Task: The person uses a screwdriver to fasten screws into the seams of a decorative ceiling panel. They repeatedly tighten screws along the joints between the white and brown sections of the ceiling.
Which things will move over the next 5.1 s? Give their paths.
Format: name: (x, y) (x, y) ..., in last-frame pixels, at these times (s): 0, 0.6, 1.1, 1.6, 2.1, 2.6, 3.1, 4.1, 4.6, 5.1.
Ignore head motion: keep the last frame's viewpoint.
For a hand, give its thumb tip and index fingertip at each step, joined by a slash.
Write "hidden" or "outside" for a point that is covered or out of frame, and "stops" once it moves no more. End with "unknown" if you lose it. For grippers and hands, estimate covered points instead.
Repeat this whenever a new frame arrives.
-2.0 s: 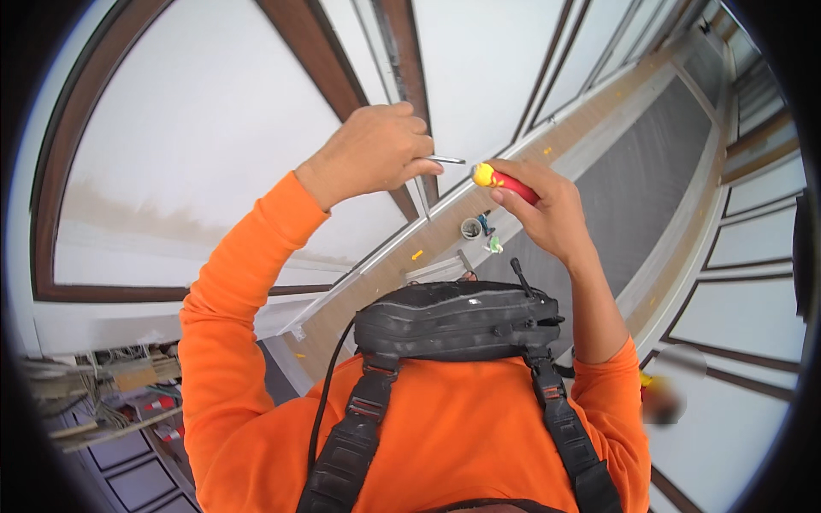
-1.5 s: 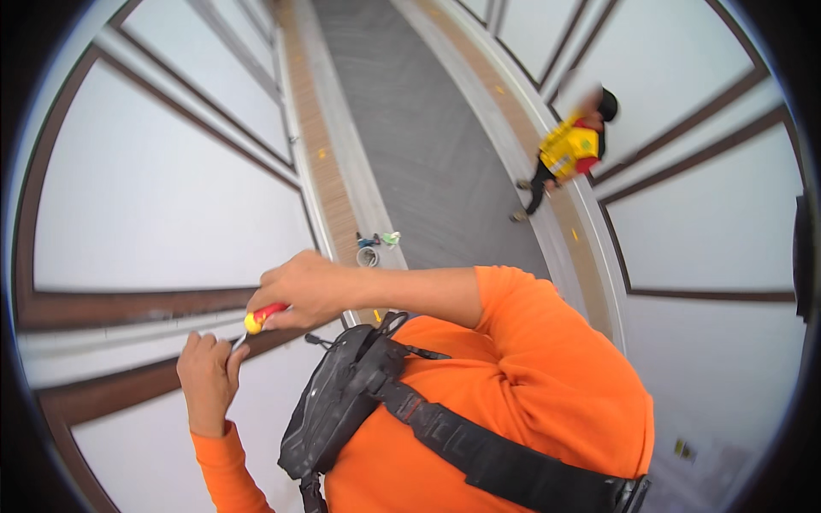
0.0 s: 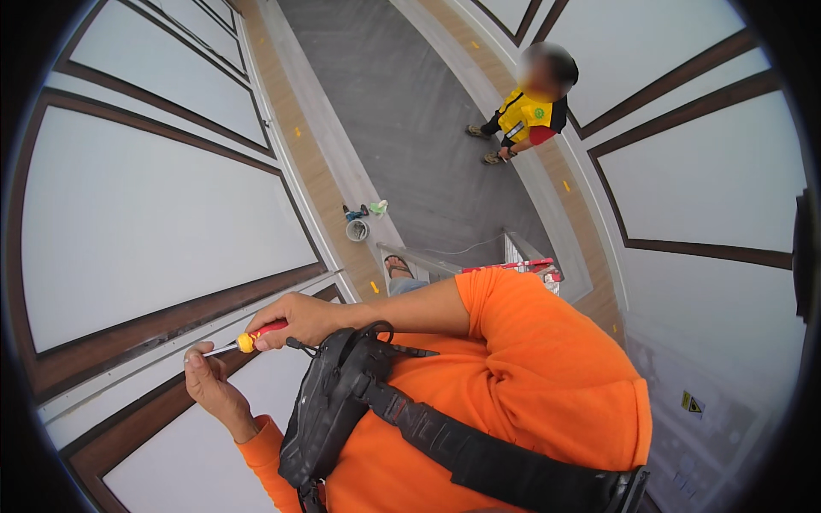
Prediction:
red and yellow screwdriver: (246, 342) (301, 411) (295, 422) (324, 426) (345, 431) (358, 436) (341, 409) (328, 390) (291, 390) (195, 445)
small metal screw: hidden hidden hidden hidden (318, 446) (329, 452) (311, 439) (268, 399) (236, 398) (166, 463)
left hand: (190, 352)/(208, 350) (257, 417)/(278, 415) (257, 431)/(260, 407) (300, 442)/(293, 428) (317, 451)/(320, 446) (327, 454)/(330, 449) (299, 417)/(299, 407) (131, 496)/(112, 493) unknown
right hand: (263, 350)/(250, 336) (313, 417)/(301, 406) (306, 429)/(302, 418) (337, 428)/(325, 417) (358, 431)/(343, 423) (371, 436)/(353, 430) (351, 406)/(338, 400) (339, 393)/(326, 385) (305, 401)/(292, 385) (209, 448)/(194, 436)

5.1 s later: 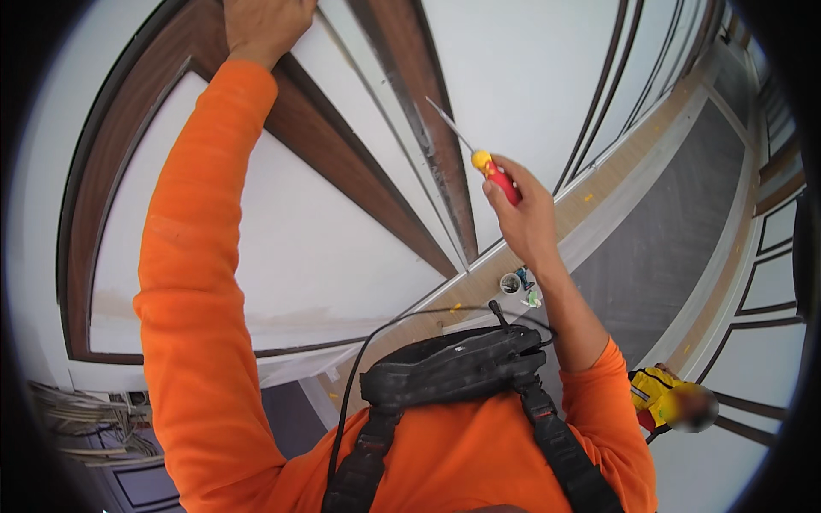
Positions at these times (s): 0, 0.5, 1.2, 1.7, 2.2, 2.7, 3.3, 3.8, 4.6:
red and yellow screwdriver: (484, 163) (439, 116) (433, 107) (431, 102) (428, 101) (425, 102) (428, 105) (436, 101) (438, 106)
small metal screw: (428, 99) (393, 78) stops
right hand: (491, 187)/(495, 164) (447, 129)/(451, 115) (444, 117)/(450, 103) (442, 118)/(448, 106) (446, 110)/(456, 99) (443, 123)/(447, 106) (445, 125)/(458, 109) (457, 108)/(467, 99) (459, 129)/(469, 119)

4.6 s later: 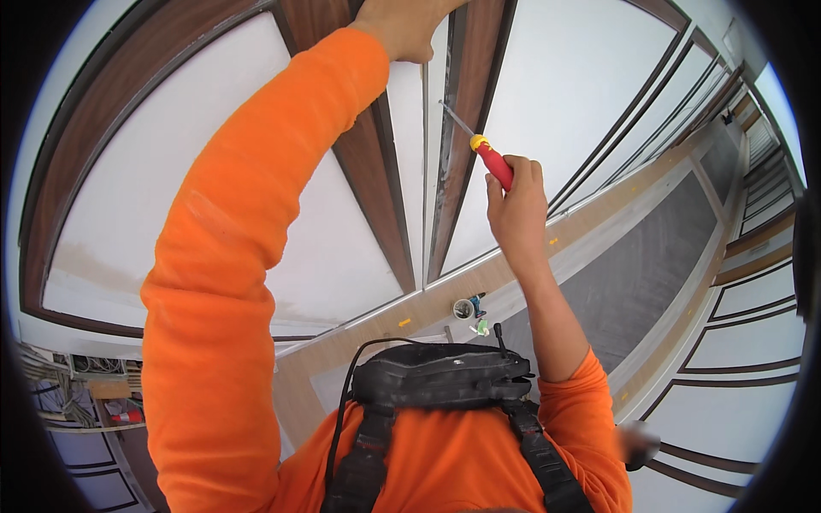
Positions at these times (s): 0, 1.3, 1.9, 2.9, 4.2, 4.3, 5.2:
right hand: (495, 174)/(507, 166) (489, 167)/(494, 171) (486, 162)/(496, 153) (481, 159)/(485, 163) (475, 158)/(484, 155) (472, 160)/(488, 147) (487, 155)/(491, 146)

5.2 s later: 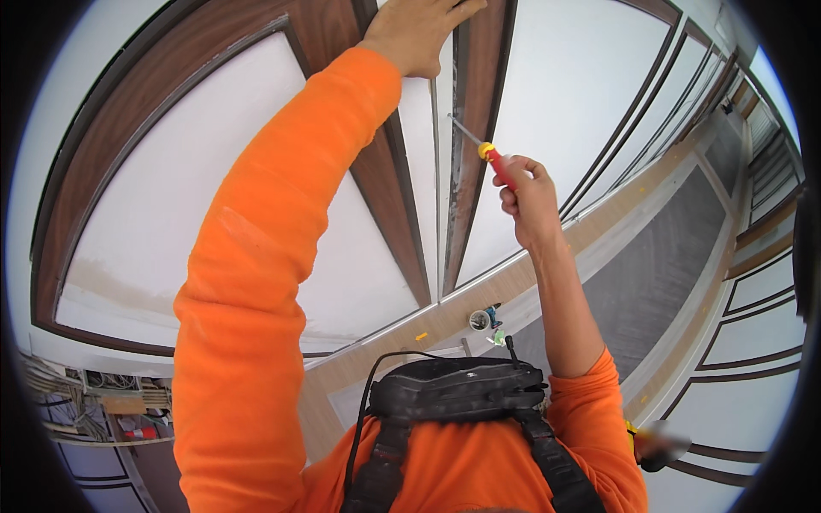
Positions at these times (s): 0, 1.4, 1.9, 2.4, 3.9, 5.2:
right hand: (501, 168)/(504, 159) (491, 172)/(491, 164) (498, 161)/(491, 169) (498, 162)/(496, 165) (491, 165)/(496, 151) (489, 168)/(491, 158)

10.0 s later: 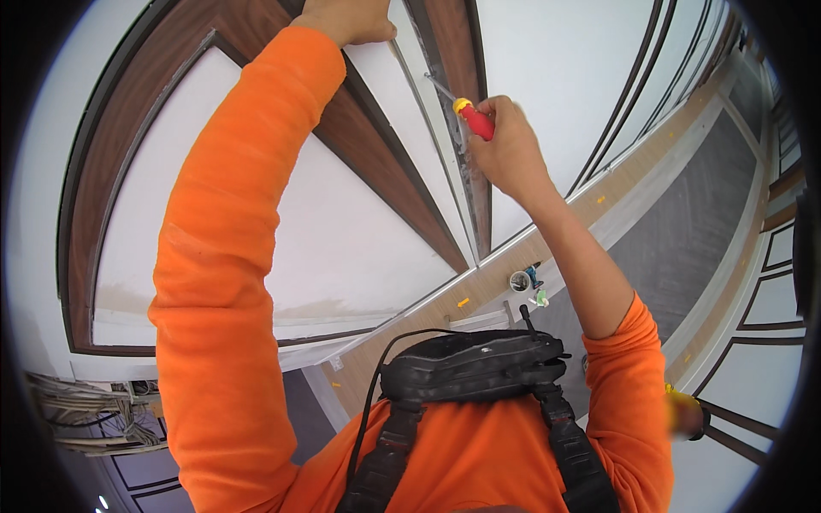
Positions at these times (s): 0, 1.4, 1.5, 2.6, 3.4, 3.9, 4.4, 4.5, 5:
right hand: (477, 134)/(485, 110) (472, 122)/(468, 128) (473, 118)/(457, 131) (470, 123)/(471, 124) (472, 119)/(479, 116) (483, 125)/(483, 103) (470, 122)/(477, 115) (475, 120)/(484, 112) (474, 118)/(481, 106)

